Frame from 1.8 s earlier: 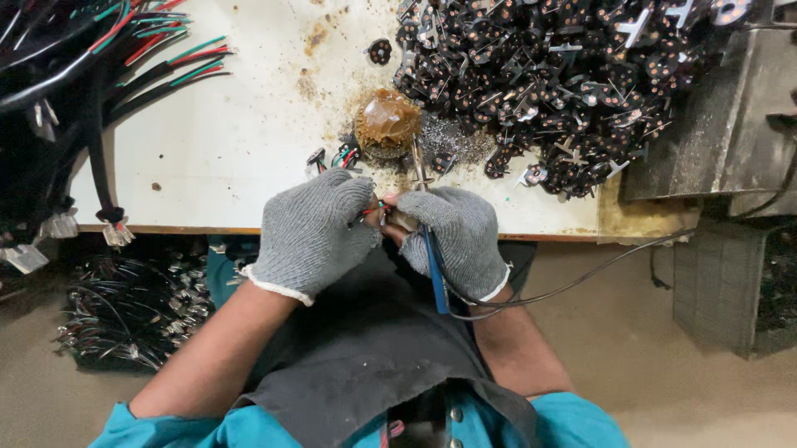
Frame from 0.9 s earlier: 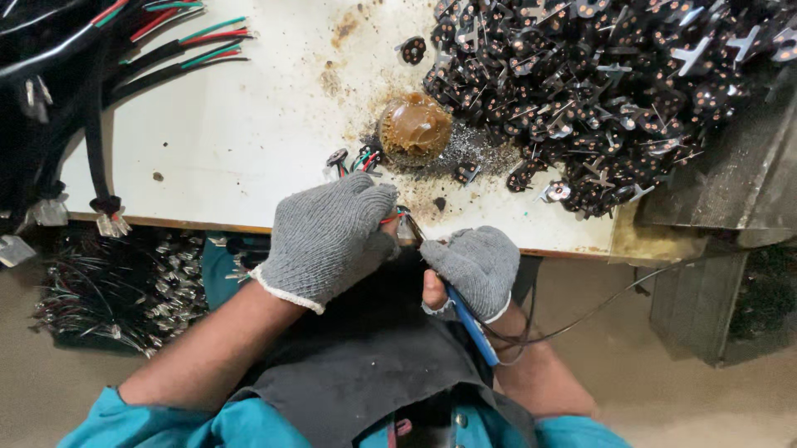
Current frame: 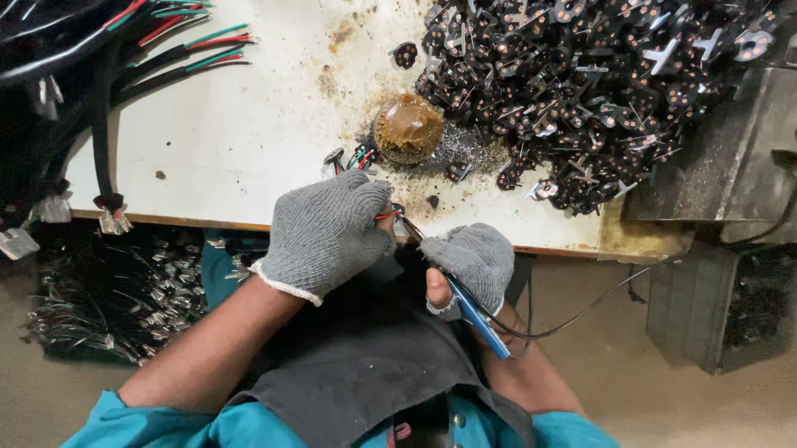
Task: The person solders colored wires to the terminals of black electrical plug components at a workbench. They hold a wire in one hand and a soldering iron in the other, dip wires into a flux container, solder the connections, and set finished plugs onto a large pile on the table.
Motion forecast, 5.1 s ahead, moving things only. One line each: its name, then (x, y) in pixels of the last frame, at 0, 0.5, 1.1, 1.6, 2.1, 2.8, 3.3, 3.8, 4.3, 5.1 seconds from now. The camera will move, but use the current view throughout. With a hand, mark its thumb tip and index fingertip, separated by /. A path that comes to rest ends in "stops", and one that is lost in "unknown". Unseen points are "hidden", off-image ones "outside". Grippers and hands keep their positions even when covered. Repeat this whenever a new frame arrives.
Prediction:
blue-handled soldering iron: (453, 284) (445, 289) (454, 289) (518, 204) (449, 249) (453, 227) (448, 242) (424, 255) (448, 235) (447, 232)
right hand: (430, 267)/(428, 246) (423, 272)/(418, 254) (429, 263)/(432, 243) (466, 174)/(523, 156) (419, 227)/(437, 206) (418, 215)/(446, 193) (426, 220)/(429, 205) (423, 237)/(407, 225) (418, 209)/(430, 211) (412, 210)/(428, 207)

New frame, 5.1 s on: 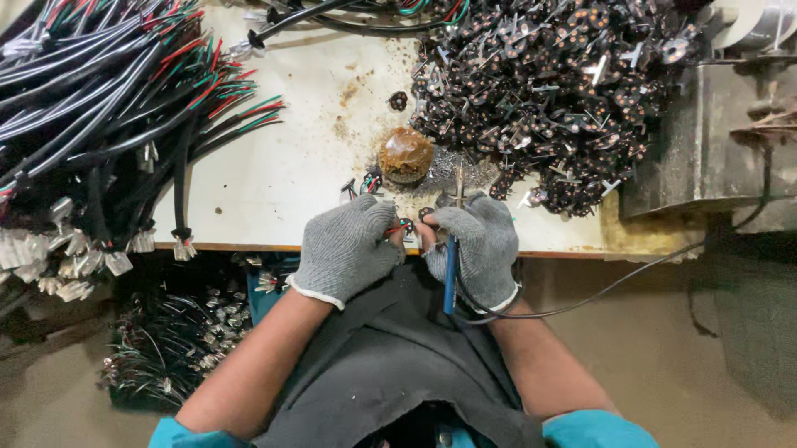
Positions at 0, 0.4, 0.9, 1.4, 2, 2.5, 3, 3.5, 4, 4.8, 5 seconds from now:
blue-handled soldering iron: (453, 241) (493, 250) (494, 258) (553, 232) (527, 236) (519, 227) (515, 226) (515, 224) (516, 215) hidden hidden
small bunch of black cables with colored wires: (371, 209) (377, 271) (395, 279) (424, 248) outside hidden hidden hidden hidden hidden hidden
bundle of black cables with round plug ends: (355, 15) (355, 15) (355, 15) (355, 15) outside outside outside outside hidden hidden hidden
left hand: (399, 232)/(387, 230) (412, 309)/(410, 291) (449, 295)/(464, 275) (430, 264)/(425, 238) (333, 42)/outside (341, 29)/outside outside outside unknown
right hand: (421, 226)/(433, 219) (431, 298)/(465, 228) (458, 276)/(448, 233) (517, 234)/(515, 199) (482, 217)/(511, 207) (478, 210)/(514, 196) (476, 206)/(507, 196) (476, 202)/(497, 194) (470, 182)/(506, 168) (477, 142)/(506, 128) (483, 131)/(510, 120)

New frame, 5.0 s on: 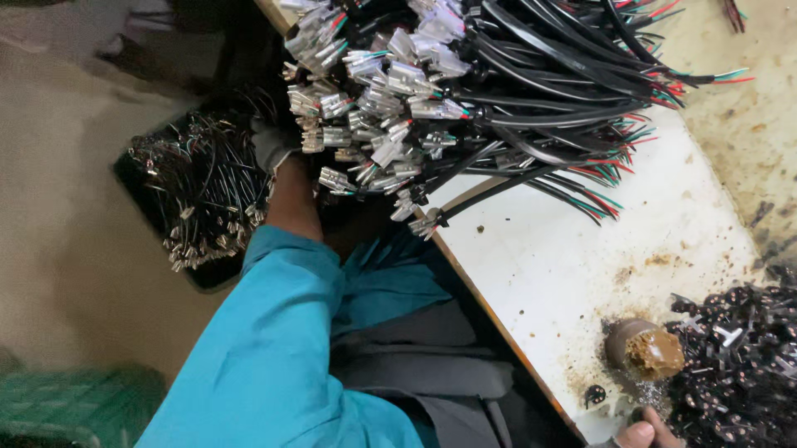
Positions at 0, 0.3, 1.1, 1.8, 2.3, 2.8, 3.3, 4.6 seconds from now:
blue-handled soldering iron: hidden hidden outside outside (600, 437) outside outside outside
single black cable with red and green wires: hidden hidden hidden hidden (565, 120) (520, 402) (537, 416) (580, 332)
left hand: (273, 111)/(253, 119) (306, 120)/(270, 116) (141, 50)/(140, 49) outside (552, 144)/(549, 128) (503, 391)/(498, 387) outside/(570, 424) (599, 356)/(599, 341)
right hand: (692, 396)/(714, 408) (703, 392)/(720, 400) outside/(642, 443) outside/(611, 447) (566, 394)/(603, 403) outside/(594, 436) (565, 442)/(560, 430) (573, 407)/(597, 412)

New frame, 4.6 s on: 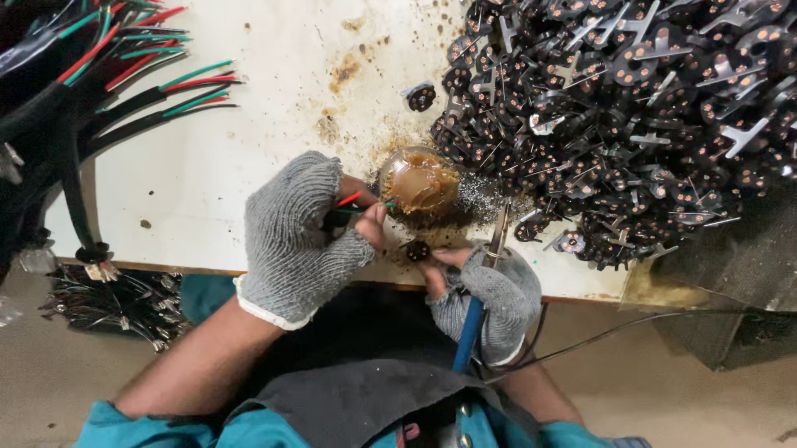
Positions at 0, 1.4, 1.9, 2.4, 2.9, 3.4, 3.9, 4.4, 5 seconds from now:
blue-handled soldering iron: (482, 289) (462, 332) (461, 332) (454, 332) (461, 332) (456, 334) (459, 336) (497, 326) (489, 315)
single black cable with red and green wires: (330, 218) (380, 279) (381, 275) (381, 273) stops
left hand: (380, 218)/(361, 207) (395, 288)/(390, 266) (394, 282)/(388, 264) (393, 284)/(386, 262) (388, 282)/(384, 261) (393, 281)/(385, 259) (404, 282)/(387, 259) (398, 282)/(389, 255) (399, 282)/(392, 254)
right hand: (430, 266)/(442, 259) (438, 324)/(437, 309) (437, 327)/(435, 304) (435, 325)/(430, 308) (440, 322)/(437, 304) (439, 327)/(431, 307) (441, 324)/(434, 303) (448, 323)/(462, 295) (444, 299)/(457, 287)

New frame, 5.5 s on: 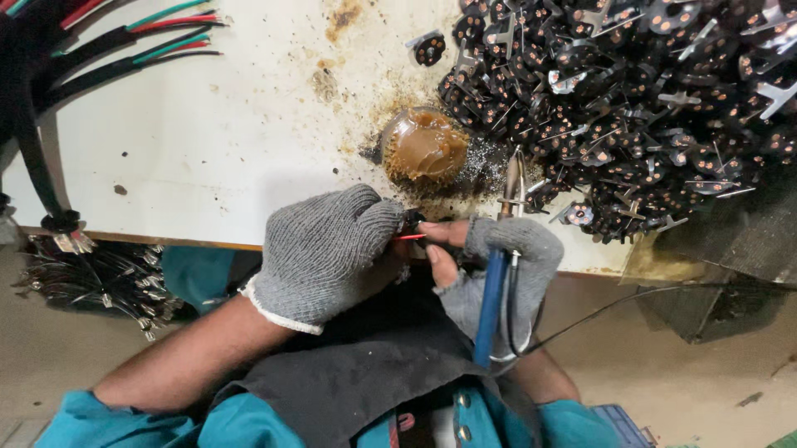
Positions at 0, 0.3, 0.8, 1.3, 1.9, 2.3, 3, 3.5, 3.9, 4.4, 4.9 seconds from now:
blue-handled soldering iron: (499, 259) (492, 255) (498, 270) (496, 271) (508, 295) (509, 276) (500, 280) (449, 277) (463, 265) (460, 269) (459, 313)
single black cable with red and green wires: (389, 243) (388, 242) (396, 257) (386, 264) (341, 235) (335, 170) (382, 278) (386, 276) (386, 246) stops
round black plug component with copper terminals: (412, 221) (412, 221) (428, 233) (416, 220) (349, 164) (350, 84) (418, 249) (409, 241) (403, 234) stops
left hand: (402, 258)/(395, 224) (401, 259)/(394, 225) (398, 264)/(393, 249) (379, 290)/(405, 258) (382, 242)/(357, 246) (375, 170)/(357, 162) (386, 319)/(376, 299) (386, 317)/(382, 296) (383, 265)/(381, 242) (395, 256)/(388, 243) (393, 248)/(387, 235)
right hand: (439, 249)/(468, 236) (423, 246)/(444, 229) (423, 261)/(426, 253) (421, 273)/(429, 262) (439, 268)/(452, 255) (445, 237)/(456, 229) (424, 260)/(453, 254) (415, 257)/(415, 242) (403, 246)/(419, 229) (406, 253)/(427, 242) (425, 304)/(433, 287)

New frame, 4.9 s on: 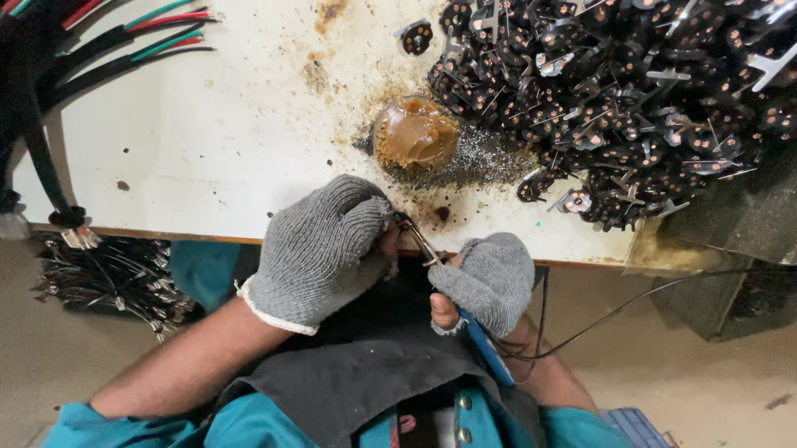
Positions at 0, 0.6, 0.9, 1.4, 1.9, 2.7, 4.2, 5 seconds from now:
blue-handled soldering iron: (458, 302) (455, 304) (453, 305) (445, 302) (588, 291) (539, 246) (460, 262) (447, 279)
single black cable with red and green wires: (384, 230) (384, 230) (384, 230) (385, 231) (387, 229) (386, 227) outside outside
round black plug component with copper terminals: (401, 220) (402, 220) (401, 221) (401, 219) (400, 220) (401, 220) hidden outside
round black plug component with copper terminals: hidden hidden hidden hidden hidden (482, 202) hidden (435, 222)
left hand: (390, 237)/(383, 223) (391, 243)/(387, 219) (391, 244)/(388, 219) (390, 235)/(385, 219) (391, 233)/(378, 229) (389, 235)/(379, 223) (447, 322)/(479, 265) (384, 269)/(389, 260)
right hand: (425, 295)/(432, 276) (438, 293)/(429, 276) (437, 297)/(429, 275) (424, 289)/(434, 295) (551, 283)/(569, 245) (475, 214)/(539, 226) (421, 239)/(438, 222) (429, 255)/(427, 252)

